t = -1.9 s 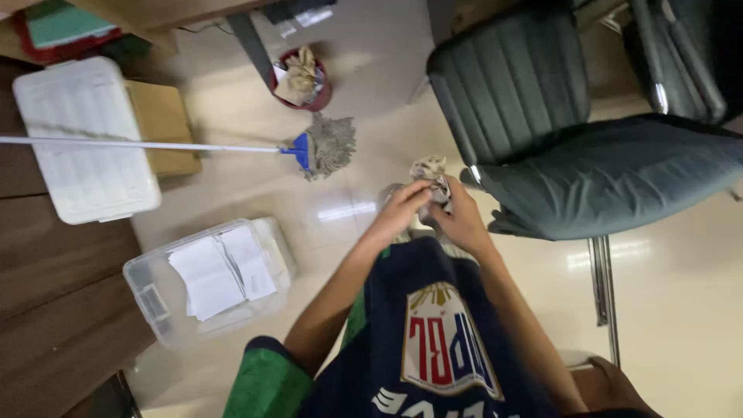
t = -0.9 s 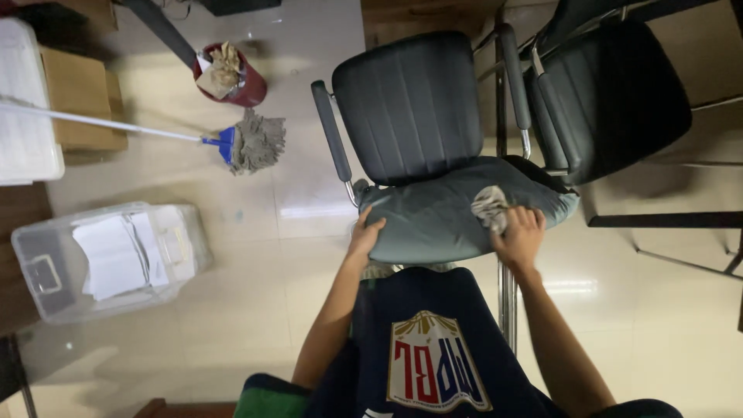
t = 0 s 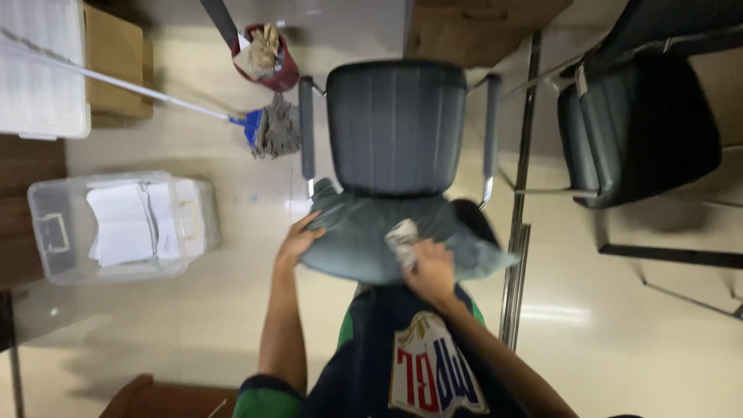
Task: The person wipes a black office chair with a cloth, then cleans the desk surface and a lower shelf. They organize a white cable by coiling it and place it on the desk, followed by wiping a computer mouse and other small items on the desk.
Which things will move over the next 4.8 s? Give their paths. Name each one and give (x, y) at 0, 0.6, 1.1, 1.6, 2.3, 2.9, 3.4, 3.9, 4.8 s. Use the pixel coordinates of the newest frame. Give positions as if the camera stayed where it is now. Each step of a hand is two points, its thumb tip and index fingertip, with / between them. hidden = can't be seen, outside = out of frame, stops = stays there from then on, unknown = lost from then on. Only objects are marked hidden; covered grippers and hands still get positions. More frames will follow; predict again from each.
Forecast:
beige cleaning cloth: (403, 242) (402, 169) (333, 149) (332, 72) (374, 200) (262, 155) (203, 103) (255, 144) (155, 213)
black office chair: (397, 142) (275, 138) (267, 159) (286, 146) stops
grey-green garment: (389, 238) (276, 239) (176, 260) stops
left hand: (325, 230)/(320, 211) (233, 205)/(222, 189) (335, 255)/(321, 225) (317, 250)/(306, 220) (286, 232)/(279, 211) (269, 196)/(248, 188) (288, 216)/(260, 198) (232, 209)/(230, 201) (164, 250)/(175, 261)
right hand: (406, 267)/(414, 248) (399, 177)/(412, 173) (329, 176)/(331, 150) (330, 99)/(335, 61) (375, 220)/(380, 217) (264, 185)/(256, 156) (209, 124)/(192, 105) (261, 154)/(253, 151) (171, 224)/(149, 224)

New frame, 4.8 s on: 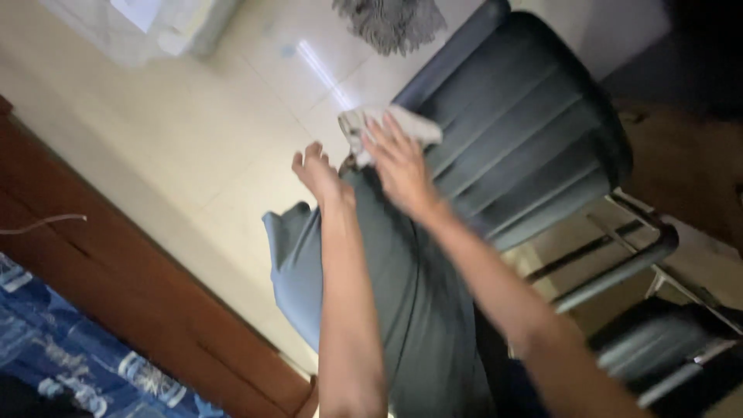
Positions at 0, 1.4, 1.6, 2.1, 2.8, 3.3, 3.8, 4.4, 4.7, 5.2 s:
beige cleaning cloth: (383, 130) (536, 94) (677, 234) (677, 269) (589, 299) (556, 299) (578, 324) (711, 363) (708, 355) (706, 356)
black office chair: (511, 151) (493, 173) (470, 159) (475, 163) (440, 139) (424, 122) stops
wooden desk drawer: hidden outside outside (719, 260) (667, 278) (642, 274) (657, 280) stops
left hand: (317, 147)/(297, 151) (439, 84)/(418, 85) (425, 72)/(403, 75) (635, 322)/(659, 277) (574, 287)/(603, 253) (569, 292)/(601, 262) (593, 297)/(611, 269) (721, 352)/outside (703, 340)/(720, 327) (737, 359)/outside
right hand: (381, 163)/(364, 135) (566, 93)/(554, 68) (729, 263)/(709, 242) (729, 280)/(719, 262) (626, 298)/(619, 289) (593, 299)/(584, 293) (604, 320)/(585, 311) (681, 370)/(712, 363) (674, 359)/(710, 357) (679, 358)/(708, 357)

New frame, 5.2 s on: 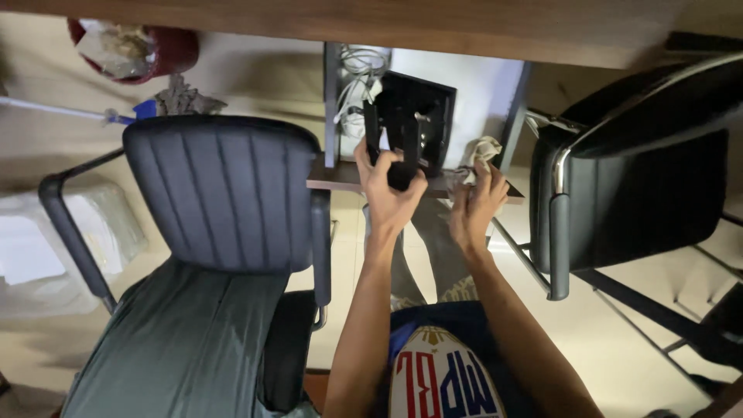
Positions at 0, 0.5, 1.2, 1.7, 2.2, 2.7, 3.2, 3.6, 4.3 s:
beige cleaning cloth: (477, 160) (461, 151) (428, 131) (401, 124) (403, 97) (405, 71) (401, 99) (424, 90) (416, 114)
black hole punch: (409, 125) (437, 173) (372, 53) outside outside outside stops
white wired mouse: (355, 102) (355, 102) hidden hidden hidden (345, 72) (351, 73) (355, 73) (311, 136)
left hand: (418, 173)/(401, 160) (411, 228)/(399, 210) (353, 149)/(331, 119) outside outside (371, 106)/(332, 43) (362, 61)/(364, 61) (359, 79)/(357, 51) (266, 143)/(261, 115)
right hand: (462, 185)/(477, 161) (469, 187)/(474, 180) (440, 139)/(439, 128) (420, 93)/(404, 109) (345, 94)/(366, 76) (401, 80)/(406, 59) (389, 93)/(404, 69) (405, 103)/(422, 73) (340, 158)/(339, 91)

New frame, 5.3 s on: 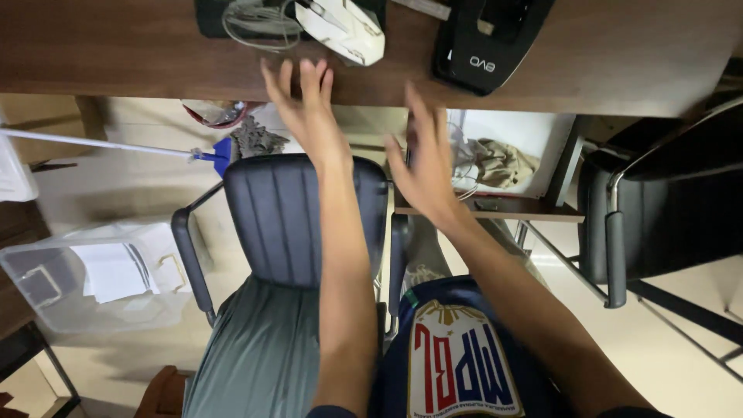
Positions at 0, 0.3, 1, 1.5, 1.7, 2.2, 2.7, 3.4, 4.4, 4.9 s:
beige cleaning cloth: (502, 164) (499, 153) (571, 139) (561, 157) stops
white cable: (462, 174) (462, 174) (550, 195) (595, 265) (599, 298) (525, 374) (530, 361) (532, 338) (487, 342) (501, 344)
left hand: (303, 69)/(272, 57) (442, 169)/(436, 148) (512, 209)/(514, 209) (522, 256)/(533, 264) (522, 272)/(537, 275) (487, 294)/(483, 289) (491, 300)/(490, 282) (471, 276)/(484, 254) (416, 285)/(426, 265) (463, 289)/(453, 254)
right hand: (389, 138)/(411, 87) (484, 168)/(502, 136) (539, 199)/(555, 148) (558, 217)/(571, 181) (574, 232)/(582, 190) (505, 304)/(501, 289) (544, 262)/(529, 257) (562, 233)/(546, 230) (531, 237)/(523, 221) (564, 226)/(554, 225)

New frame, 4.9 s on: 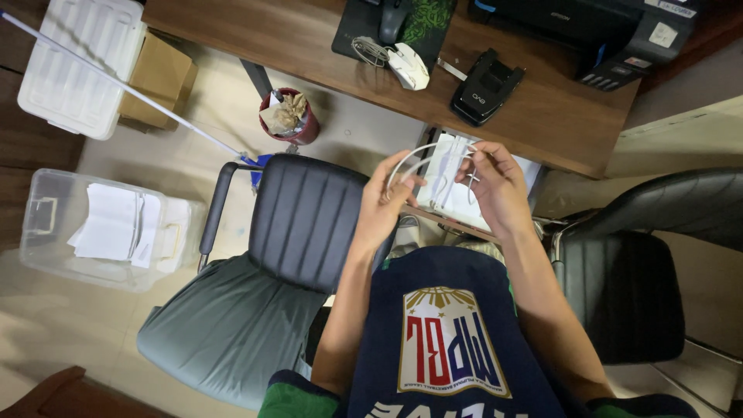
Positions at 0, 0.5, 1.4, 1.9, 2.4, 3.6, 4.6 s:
white cable: (425, 163) (409, 159) (477, 166) (412, 168) (450, 187) (438, 219) (463, 172)
left hand: (411, 179)/(411, 157) (401, 172)/(405, 166) (443, 191)/(446, 190) (410, 160)/(410, 153) (441, 191)/(441, 191) (424, 173)/(425, 165) (438, 201)/(457, 189)
right hand: (479, 154)/(474, 151) (471, 173)/(464, 167) (502, 136)/(488, 134) (447, 197)/(445, 213) (493, 159)/(482, 180) (447, 194)/(443, 211) (534, 114)/(521, 101)

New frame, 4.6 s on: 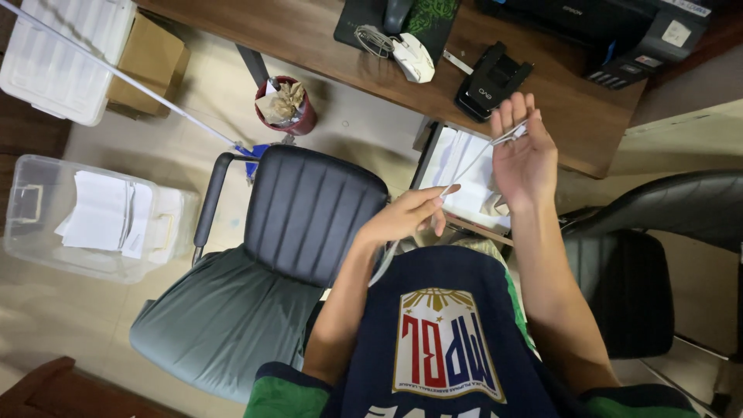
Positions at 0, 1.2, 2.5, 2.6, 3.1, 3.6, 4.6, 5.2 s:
white cable: (467, 168) (376, 144) (422, 194) (426, 195) (469, 158) (447, 172) (464, 157) (478, 146)
left hand: (441, 198)/(460, 186) (341, 126)/(394, 109) (417, 184)/(429, 173) (421, 182)/(430, 174) (446, 187)/(449, 179) (440, 179)/(437, 170) (433, 159)/(440, 159) (454, 195)/(464, 187)
right hand: (541, 110)/(529, 97) (423, 188)/(412, 209) (435, 188)/(438, 207) (443, 183)/(446, 204) (490, 132)/(470, 131) (459, 152)/(434, 172) (494, 141)/(476, 167) (508, 132)/(470, 131)

